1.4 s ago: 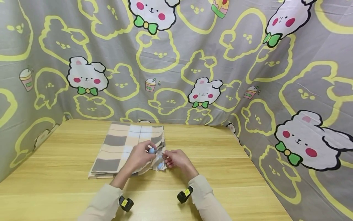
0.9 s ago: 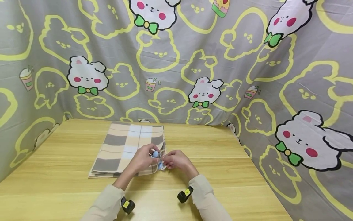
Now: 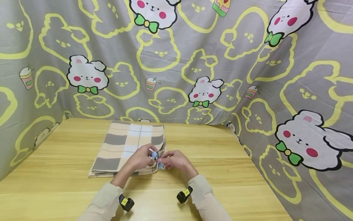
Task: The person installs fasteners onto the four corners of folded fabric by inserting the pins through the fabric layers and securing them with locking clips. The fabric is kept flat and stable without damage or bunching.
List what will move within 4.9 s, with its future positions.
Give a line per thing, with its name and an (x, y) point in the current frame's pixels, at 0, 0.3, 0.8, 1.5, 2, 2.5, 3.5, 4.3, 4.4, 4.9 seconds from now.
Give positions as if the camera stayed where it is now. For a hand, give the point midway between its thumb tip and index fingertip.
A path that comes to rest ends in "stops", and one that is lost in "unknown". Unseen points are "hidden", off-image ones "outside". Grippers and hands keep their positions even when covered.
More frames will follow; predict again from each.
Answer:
light blue locking clip: (154, 155) (155, 155) (155, 156) (154, 152) (156, 155) (158, 157) (156, 155) (161, 158) (161, 157) (166, 159)
left hand: (156, 158) (156, 159) (156, 160) (155, 156) (157, 159) (158, 160) (161, 156) (165, 159) stops
right hand: (159, 161) (159, 161) (160, 162) (163, 157) (165, 164) (166, 164) (163, 158) (165, 158) stops

